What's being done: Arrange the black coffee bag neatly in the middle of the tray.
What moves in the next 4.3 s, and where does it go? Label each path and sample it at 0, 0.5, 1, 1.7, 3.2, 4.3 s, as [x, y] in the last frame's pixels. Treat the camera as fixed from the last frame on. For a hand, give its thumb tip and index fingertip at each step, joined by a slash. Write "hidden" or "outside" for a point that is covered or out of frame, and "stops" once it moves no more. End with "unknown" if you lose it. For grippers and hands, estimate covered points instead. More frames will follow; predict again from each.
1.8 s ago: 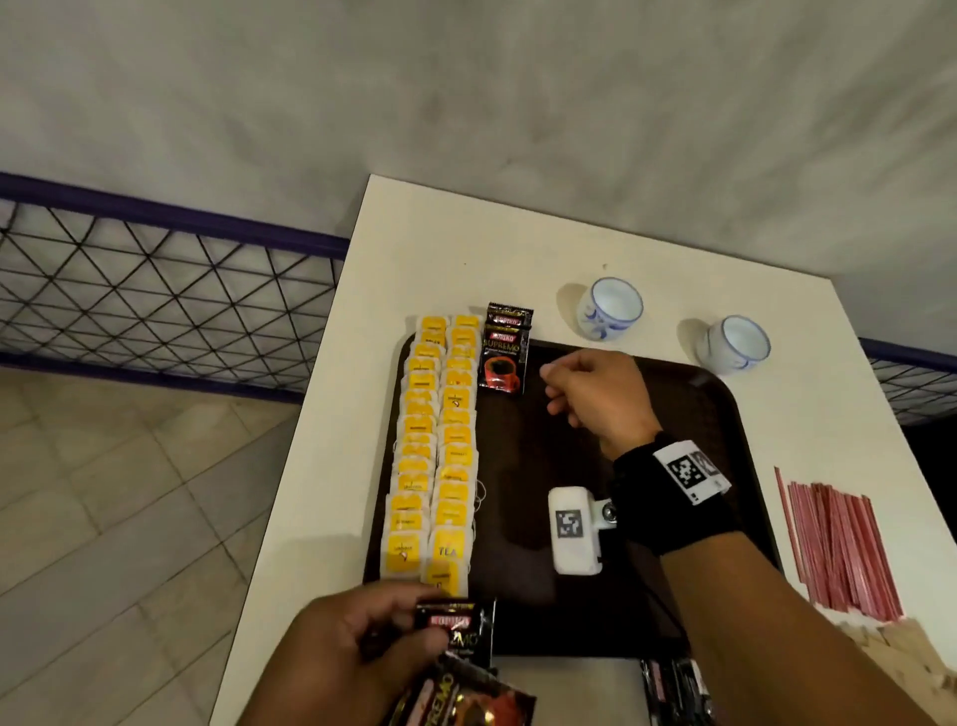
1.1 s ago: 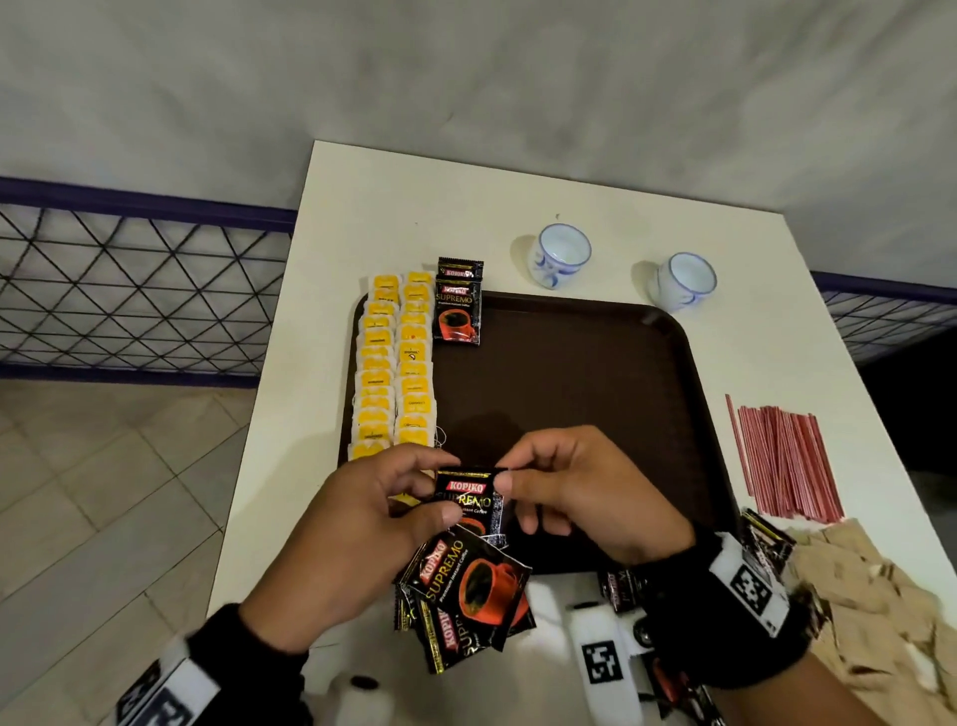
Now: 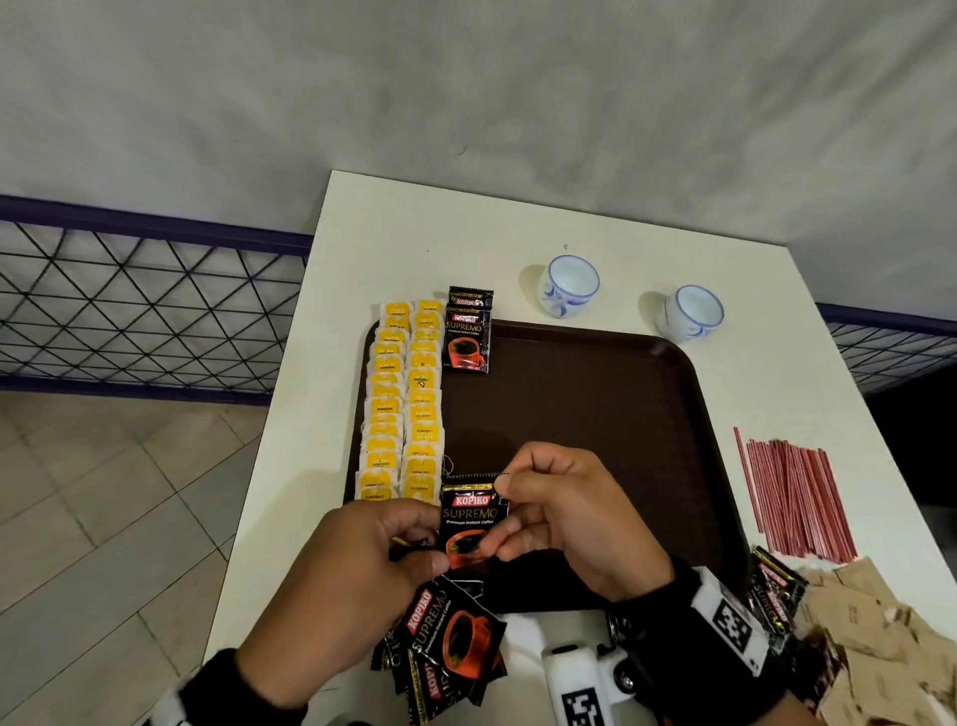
bunch of black coffee sachets: [444, 647] [448, 625] [460, 613] [413, 628] [418, 639] [415, 576]
black coffee sachet: [471, 521] [468, 502] [479, 496] [504, 378] [456, 345] [455, 345]
left hand: [448, 559]/[457, 530] [446, 538]/[454, 501] [450, 531]/[449, 514] [413, 557]/[420, 525] [406, 599]/[420, 555] [406, 512]/[412, 488]
right hand: [494, 485]/[502, 489] [480, 521]/[487, 515] [483, 527]/[489, 521] [533, 396]/[537, 391] [490, 358]/[485, 357] [463, 451]/[463, 455]

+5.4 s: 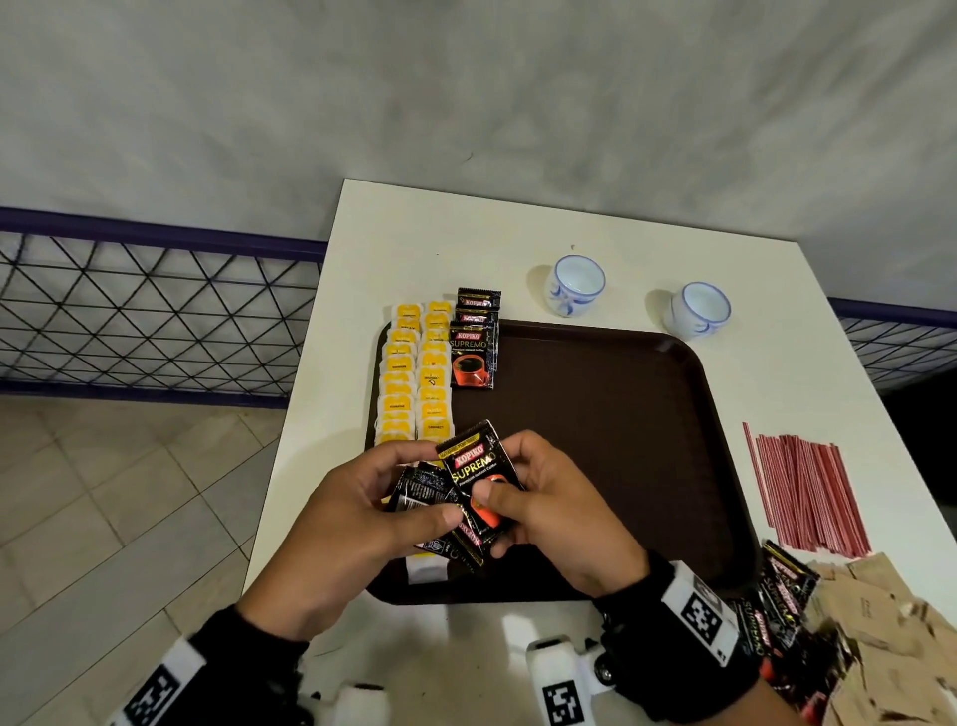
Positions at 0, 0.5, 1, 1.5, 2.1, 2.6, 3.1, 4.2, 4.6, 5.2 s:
bunch of black coffee sachets: [434, 513] [428, 512] [412, 525] [399, 543] [403, 552] [403, 552] [403, 547] [394, 508] [385, 527] [373, 535]
black coffee sachet: [481, 475] [480, 475] [519, 395] [476, 374] [468, 368] [468, 368] [469, 390] [446, 354] stops
black coffee sachet: hidden hidden [439, 513] [429, 534] [432, 542] [432, 541] [434, 534] [468, 480] [505, 421] [487, 411]
left hand: [452, 520]/[444, 456] [446, 510]/[444, 458] [414, 527]/[414, 472] [406, 550]/[401, 494] [406, 564]/[407, 508] [405, 566]/[407, 511] [408, 560]/[406, 504] [410, 521]/[407, 454] [391, 543]/[392, 484] [385, 553]/[378, 492]
right hand: [473, 487]/[481, 469] [492, 467]/[480, 469] [541, 401]/[544, 392] [505, 379]/[508, 371] [493, 371]/[498, 366] [491, 370]/[498, 364] [499, 369]/[507, 363] [484, 462]/[478, 457] [524, 429]/[527, 420] [502, 419]/[509, 420]

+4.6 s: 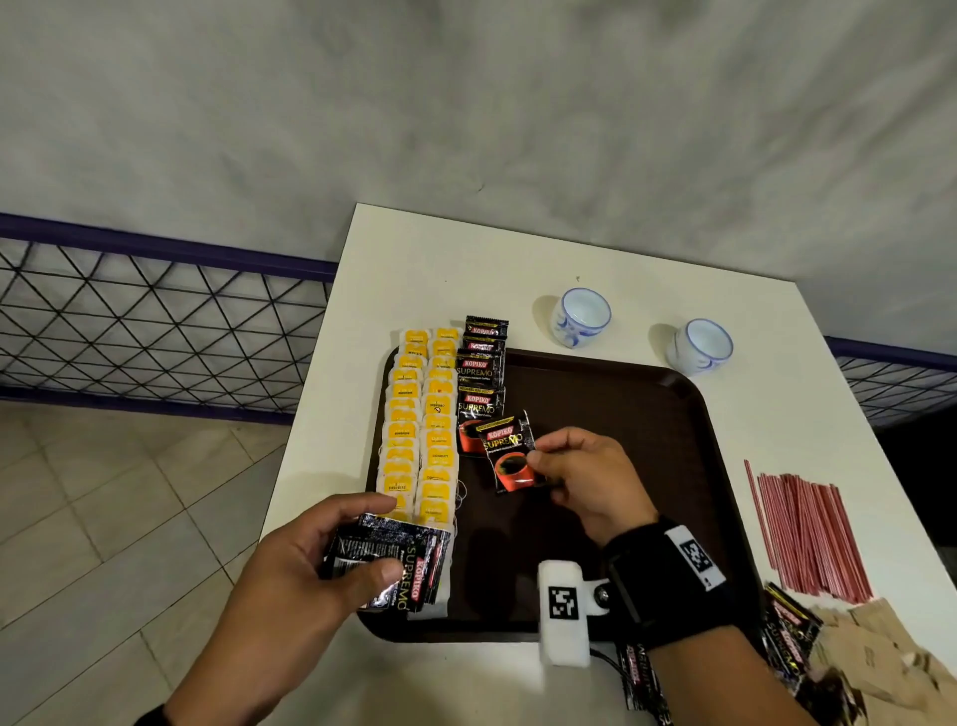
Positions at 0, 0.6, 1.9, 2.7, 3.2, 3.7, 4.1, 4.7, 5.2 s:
bunch of black coffee sachets: [389, 561] [377, 570] [377, 576] [372, 578] [373, 580] [371, 582] [370, 581] [377, 578] [380, 575]
black coffee sachet: [510, 452] [481, 437] [466, 426] [469, 412] stops
left hand: [394, 578]/[398, 517] [388, 590]/[384, 524] [387, 597]/[384, 535] [378, 599]/[382, 538] [379, 601]/[382, 538] [383, 604]/[380, 540] [374, 613]/[376, 535] [384, 607]/[386, 532] [388, 602]/[387, 536]
right hand: [529, 460]/[533, 452] [506, 450]/[514, 451] [491, 424]/[500, 433] [494, 419]/[502, 419] [493, 414]/[501, 414] [493, 416]/[503, 415] [499, 412]/[504, 405] [508, 412]/[506, 404] [513, 410]/[510, 401]

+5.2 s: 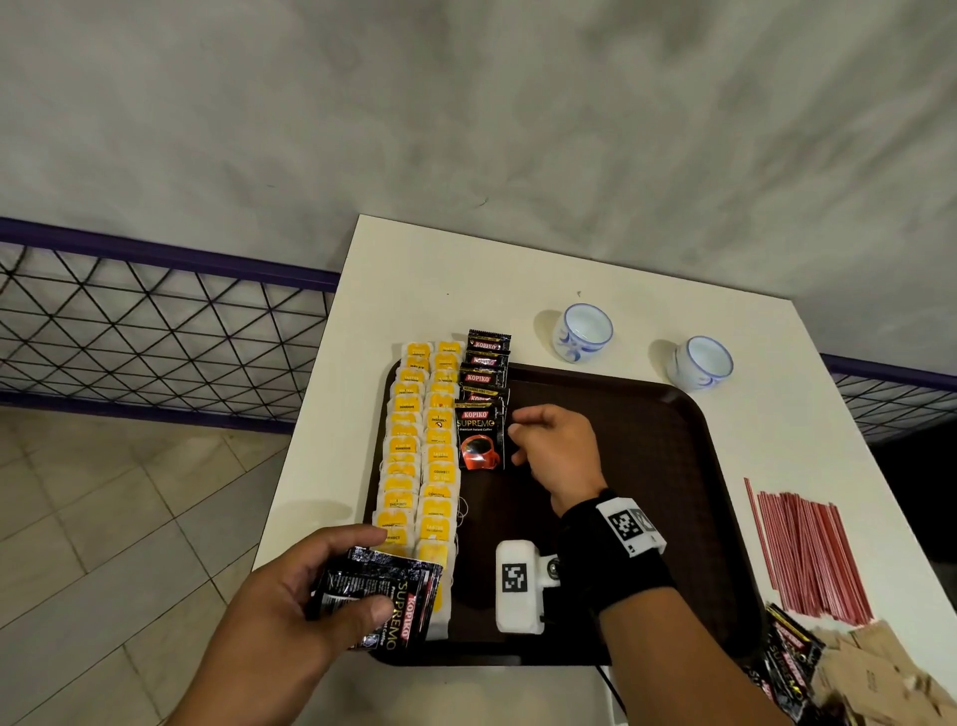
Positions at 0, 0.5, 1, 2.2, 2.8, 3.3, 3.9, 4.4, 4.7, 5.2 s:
bunch of black coffee sachets: [381, 597] [416, 577] [437, 568] hidden hidden hidden hidden hidden hidden hidden
black coffee sachet: hidden hidden [460, 554] [507, 471] [481, 462] [476, 462] [478, 463] [480, 446] stops
black coffee sachet: hidden hidden hidden [374, 540] [361, 574] [365, 577] [370, 568] [432, 549] [466, 535] [519, 511]
left hand: [389, 625]/[389, 557] [435, 583]/[429, 517] [385, 493]/[434, 505] [381, 545]/[400, 517] [363, 576]/[374, 542] [368, 579]/[382, 545] [365, 589]/[390, 540] [390, 540]/[444, 536] [428, 527]/[443, 482] [396, 533]/[415, 521]
right hand: [515, 426]/[512, 416] [455, 573]/[443, 528] [486, 547]/[490, 533] [534, 466]/[537, 462] [507, 450]/[506, 447] [502, 446]/[506, 446] [506, 438]/[503, 424] [454, 518]/[448, 523] [486, 524]/[494, 515] [542, 493]/[554, 491]

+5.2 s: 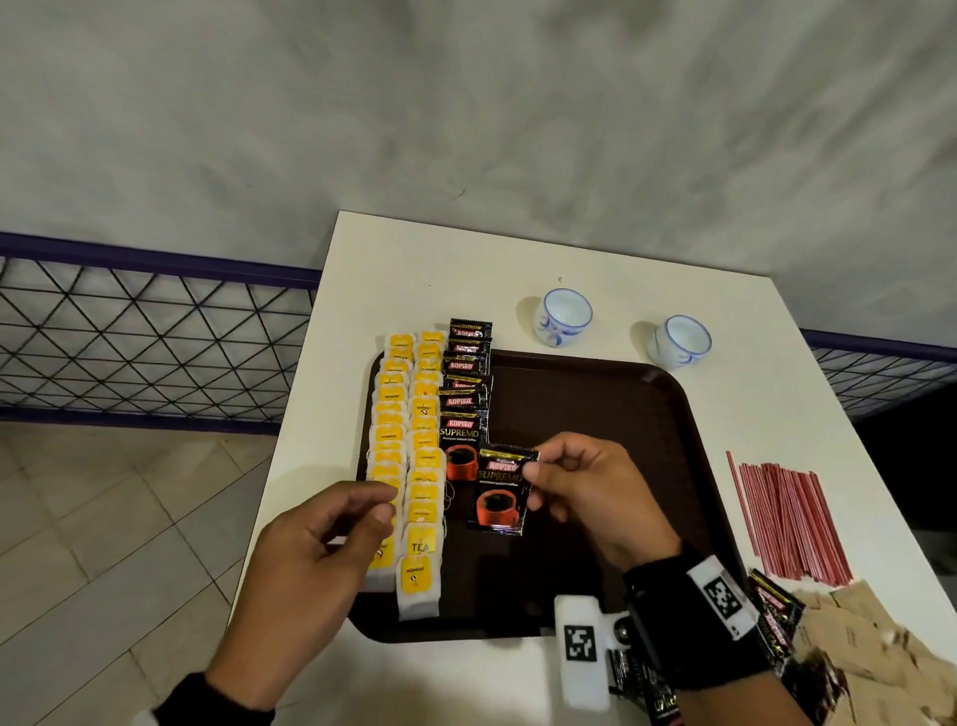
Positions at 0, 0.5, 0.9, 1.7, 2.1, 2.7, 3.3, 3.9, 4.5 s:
black coffee sachet: [502, 489] [481, 471] [469, 471] stops
bunch of black coffee sachets: hidden hidden hidden hidden [625, 651] [625, 651] [622, 682] [629, 685] [613, 662]
left hand: [382, 515]/[399, 502] [341, 560]/[343, 533] [348, 571]/[350, 539] [341, 567]/[354, 541] [539, 690]/[551, 671] outside/[685, 648] outside/[679, 717] outside outside
right hand: [525, 472]/[536, 469] [504, 451]/[508, 445] [490, 448]/[497, 442] [540, 483]/[549, 482] [763, 620]/[771, 621] [746, 648]/[774, 576] [739, 655]/[769, 640] [742, 661]/[737, 619] [732, 655]/[737, 631]

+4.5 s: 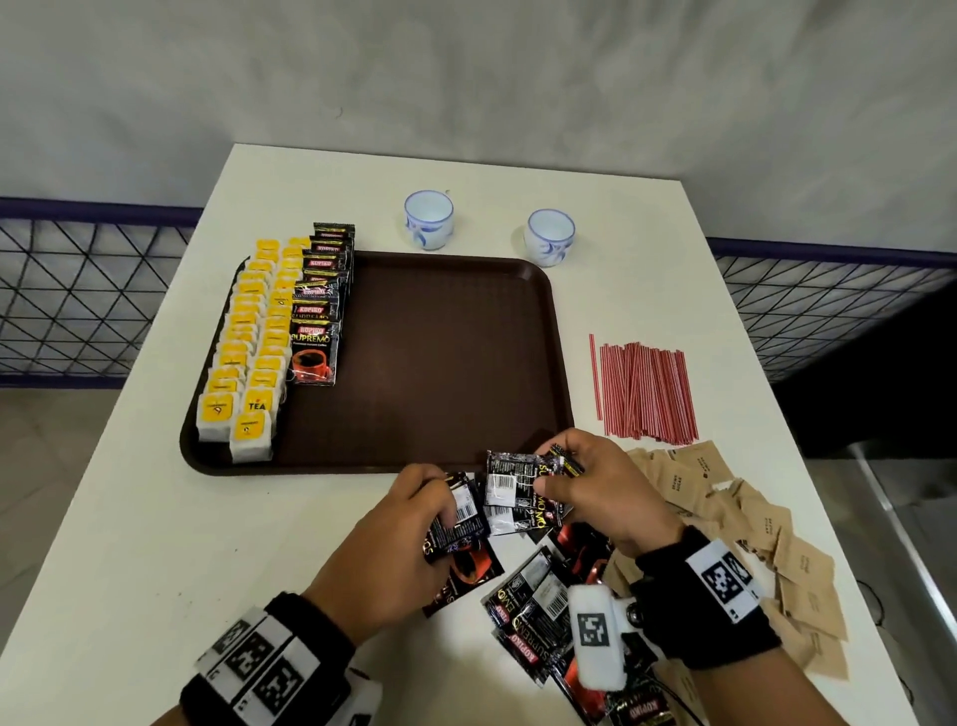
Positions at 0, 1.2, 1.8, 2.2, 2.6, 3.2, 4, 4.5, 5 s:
bunch of black coffee sachets: [461, 516] [319, 463] [295, 456] [247, 440] [240, 453] [243, 455] [246, 455] [251, 439] [269, 419]
black coffee sachet: hidden [248, 365] [225, 355] [284, 355] [256, 343] [256, 340] [244, 339] stops
left hand: [444, 569]/[449, 532] [267, 454]/[273, 417] [245, 449]/[244, 404] [196, 440]/[191, 396] [189, 454]/[188, 416] [198, 451]/[188, 414] [194, 454]/[191, 416] [187, 437]/[191, 405] [212, 415]/[205, 382]
right hand: [533, 486]/[533, 462] [314, 412]/[327, 395] [322, 403]/[324, 400] [375, 375]/[371, 373] [344, 360]/[343, 357] [341, 351]/[339, 350] [332, 347]/[331, 349] [352, 349]/[350, 344] [285, 388]/[286, 392]

